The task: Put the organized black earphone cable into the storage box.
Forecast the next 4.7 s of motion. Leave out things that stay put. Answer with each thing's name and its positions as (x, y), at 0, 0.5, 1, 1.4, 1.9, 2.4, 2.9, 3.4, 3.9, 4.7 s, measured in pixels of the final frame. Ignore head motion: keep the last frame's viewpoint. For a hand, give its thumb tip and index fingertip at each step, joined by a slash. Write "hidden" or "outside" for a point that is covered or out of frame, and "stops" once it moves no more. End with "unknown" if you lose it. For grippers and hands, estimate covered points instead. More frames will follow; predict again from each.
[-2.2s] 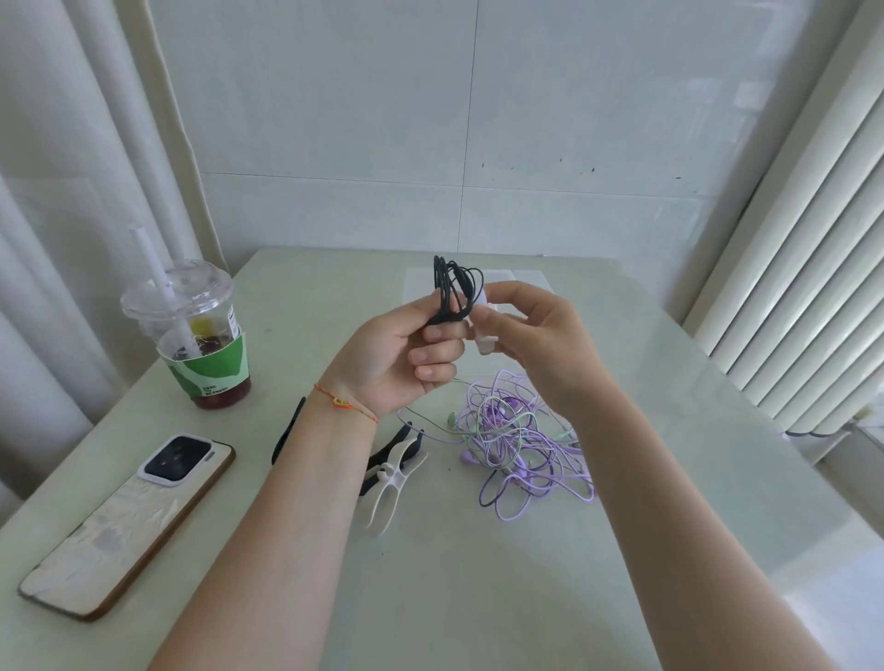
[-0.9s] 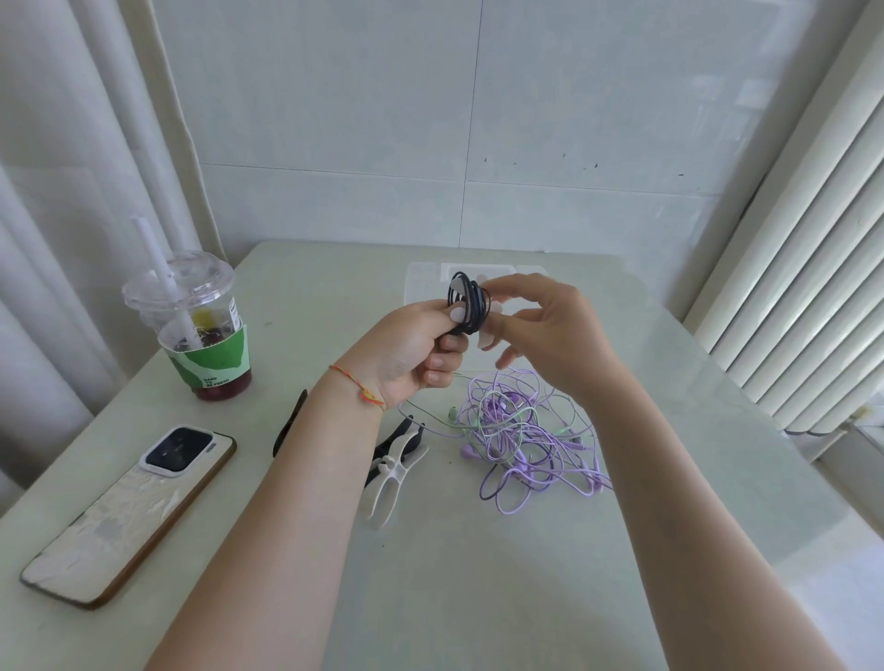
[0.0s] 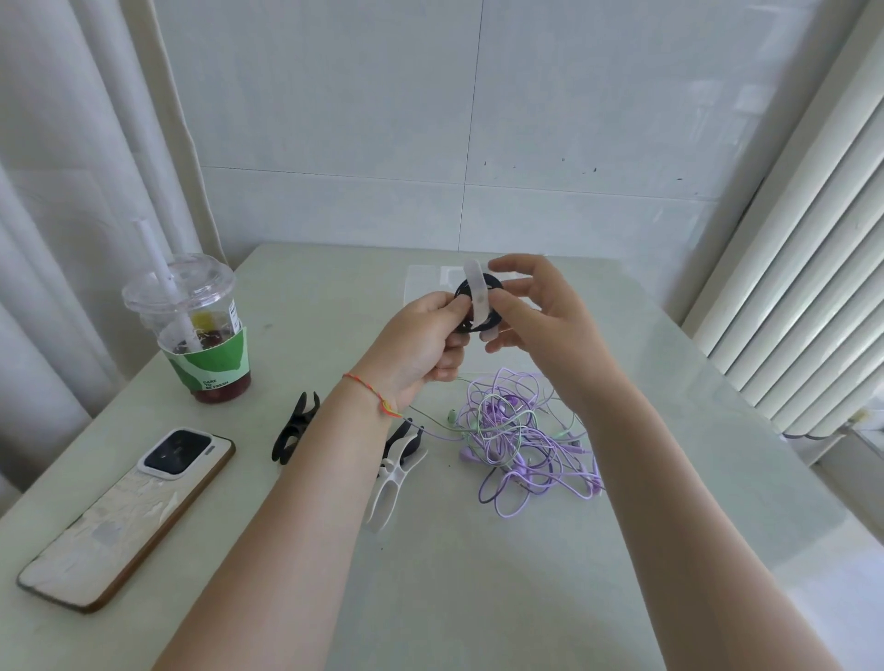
coiled black earphone cable: (479, 302) (501, 309) (492, 329) (466, 305) (485, 298) (479, 326) (495, 228) (561, 268) (579, 265) (561, 241)
translucent white plastic clip: (478, 295) (496, 296) (487, 319) (469, 301) (490, 292) (482, 322) (499, 226) (562, 266) (580, 259) (562, 236)
clear plastic storage box with hinged lid: (472, 304) (472, 304) (472, 304) (472, 304) (472, 304) (472, 304) (472, 304) (489, 311) (503, 309) (494, 310)
left hand: (467, 297)/(471, 320) (493, 324)/(503, 339) (467, 304)/(479, 310) (435, 291)/(438, 291) (460, 304)/(462, 292) (448, 320)/(454, 308) (435, 311)/(431, 275) (451, 352)/(464, 327) (489, 281)/(472, 263) (446, 299)/(416, 271)
right hand: (495, 297)/(489, 272) (516, 293)/(488, 288) (491, 301)/(478, 303) (486, 314)/(491, 302) (512, 304)/(518, 287) (503, 327)/(511, 342) (516, 242)/(531, 261) (566, 302)/(566, 308) (565, 291)/(568, 303) (556, 271)/(564, 283)

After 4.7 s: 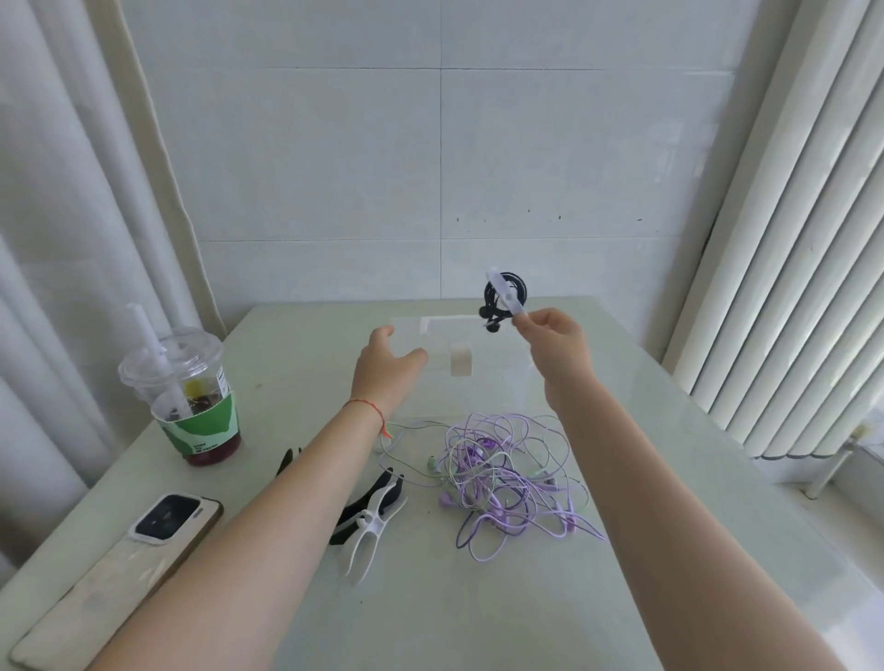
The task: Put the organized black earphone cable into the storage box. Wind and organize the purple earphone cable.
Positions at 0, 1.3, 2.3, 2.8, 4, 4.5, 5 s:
coiled black earphone cable: (503, 297) (410, 373) (417, 398) stops
translucent white plastic clip: (506, 292) (429, 371) (421, 387) stops
clear plastic storage box with hinged lid: (460, 358) (450, 362) (455, 376) stops
tangle of purple and green earphone cables: (507, 479) (507, 479) (507, 479) (499, 477) (459, 448) (464, 451) (458, 459)
left hand: (418, 350)/(390, 326) (395, 361)/(399, 340) (386, 372)/(407, 363) (485, 418)/(480, 411) (437, 401)/(435, 398) (461, 435)/(453, 413) (484, 410)/(485, 399)
right hand: (515, 318)/(522, 329) (460, 361)/(462, 369) (495, 363)/(474, 362) (495, 388)/(491, 392) (544, 304)/(529, 354) (512, 350)/(506, 376) (494, 345)/(489, 371)

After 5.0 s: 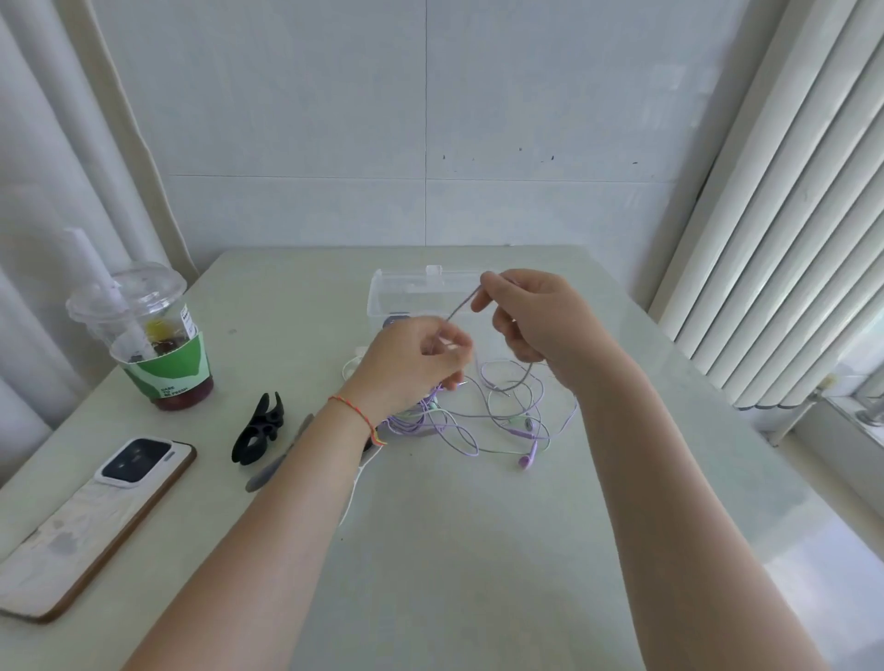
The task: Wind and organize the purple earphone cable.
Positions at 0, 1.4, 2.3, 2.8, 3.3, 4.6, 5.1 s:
left hand: (470, 351)/(471, 340) (410, 309)/(409, 320) (430, 362)/(437, 361) (426, 331)/(427, 339) (450, 341)/(453, 353) (457, 383)/(447, 357) (445, 368)/(421, 357)
right hand: (482, 280)/(477, 309) (496, 364)/(539, 343) (460, 313)/(461, 341) (545, 307)/(543, 303) (454, 344)/(438, 338) (497, 253)/(493, 252) (548, 277)/(534, 269)

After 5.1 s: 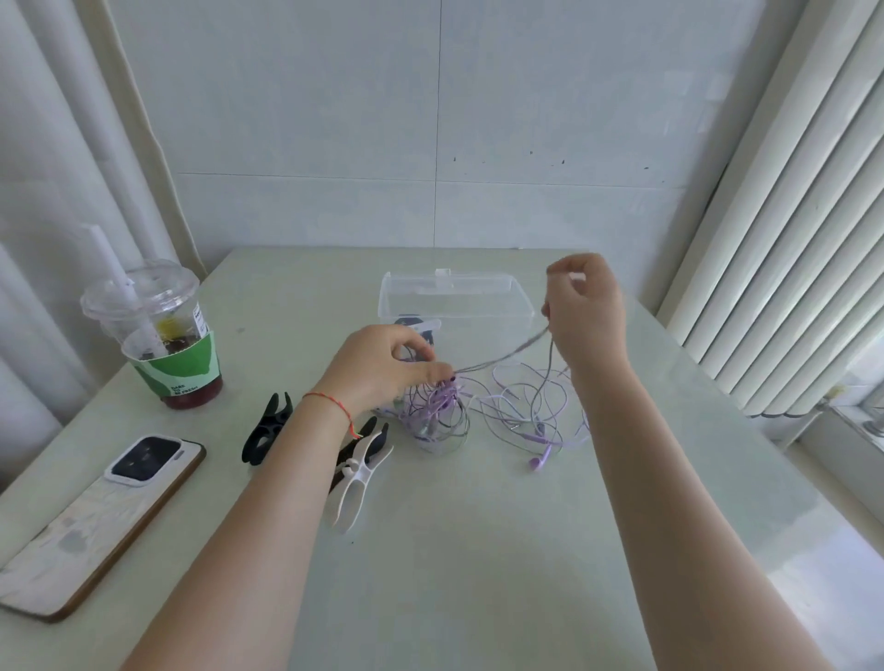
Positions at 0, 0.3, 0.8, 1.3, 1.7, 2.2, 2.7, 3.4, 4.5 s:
tangle of purple and green earphone cables: (449, 401) (438, 402) (438, 411) (438, 383) (462, 376) (472, 407) (468, 390) stops
left hand: (457, 370)/(433, 358) (432, 356)/(426, 359) (440, 376)/(431, 381) (410, 310)/(404, 323) (400, 343)/(400, 336) (450, 371)/(459, 372) (433, 351)/(418, 383) (452, 366)/(458, 350) (468, 418)/(452, 390)
right hand: (562, 281)/(548, 273) (490, 347)/(488, 345) (460, 371)/(454, 381) (452, 343)/(467, 357) (488, 307)/(482, 317) (474, 316)/(480, 320) (489, 316)/(494, 325) (476, 306)/(473, 316) (468, 355)/(476, 368)

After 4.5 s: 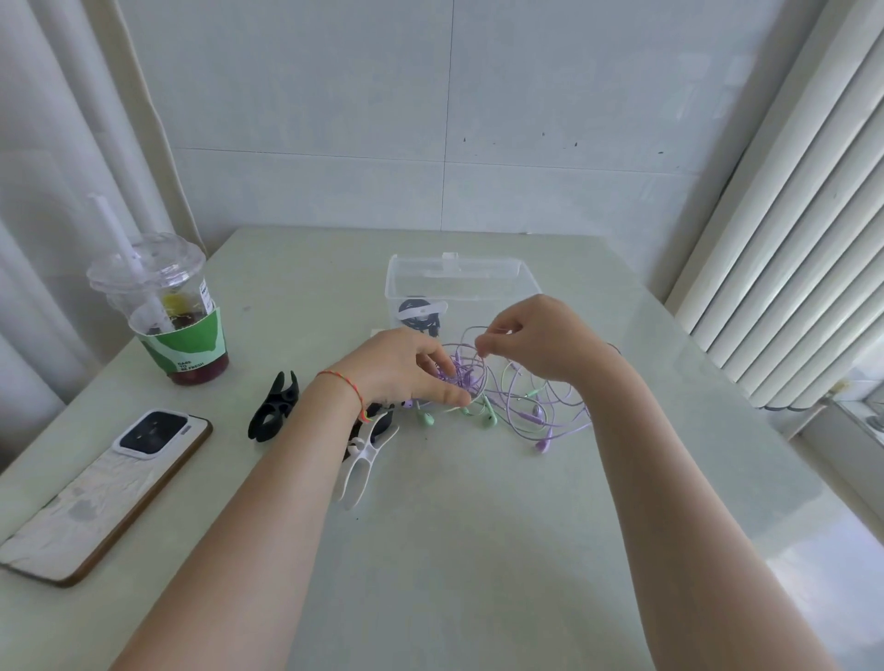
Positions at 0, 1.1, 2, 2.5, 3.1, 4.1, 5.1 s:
left hand: (475, 401)/(459, 373) (465, 371)/(471, 359) (464, 345)/(471, 337) (470, 337)/(467, 327) (450, 320)/(463, 316) (446, 310)/(452, 299) (453, 310)/(473, 307)
right hand: (476, 339)/(484, 352) (485, 302)/(481, 317) (504, 284)/(494, 295) (500, 290)/(490, 298) (509, 286)/(496, 292) (502, 288)/(491, 296) (484, 293)/(479, 307)

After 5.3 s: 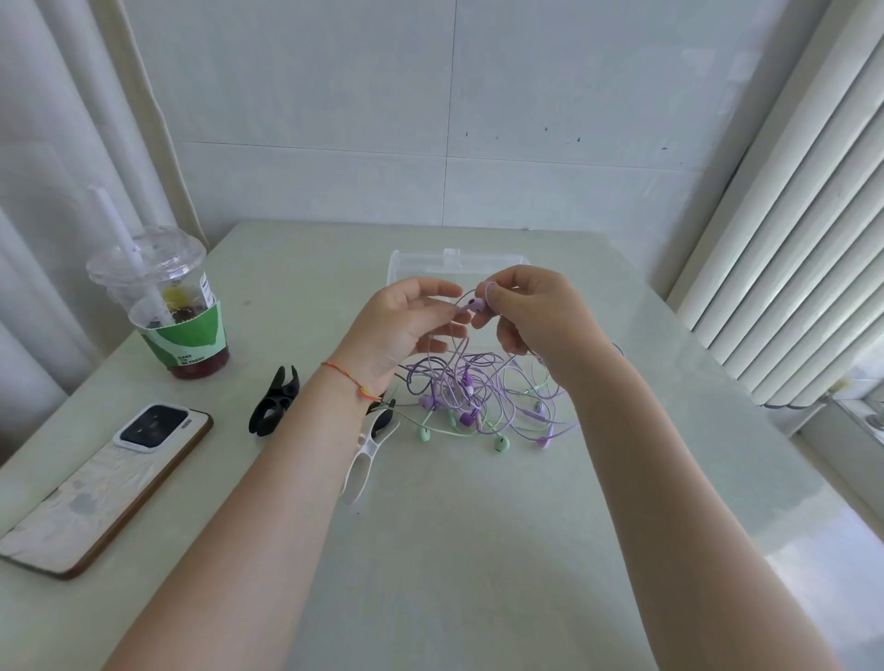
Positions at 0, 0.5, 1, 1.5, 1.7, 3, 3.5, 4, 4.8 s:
tangle of purple and green earphone cables: (470, 385) (468, 378) (482, 379) (451, 357) (449, 366) (474, 387) (483, 356) (501, 353) (492, 377)
left hand: (456, 308)/(461, 295) (435, 309)/(446, 299) (501, 345)/(508, 323) (415, 296)/(376, 276) (412, 308)/(397, 293) (478, 344)/(472, 336) (460, 292)/(460, 289) (478, 346)/(473, 330) (480, 296)/(468, 331)
right hand: (491, 290)/(481, 299) (507, 280)/(501, 287) (505, 268)/(494, 268) (534, 283)/(531, 292) (529, 316)/(516, 328) (479, 328)/(473, 342) (511, 315)/(507, 338) (522, 271)/(513, 285) (498, 314)/(501, 320)

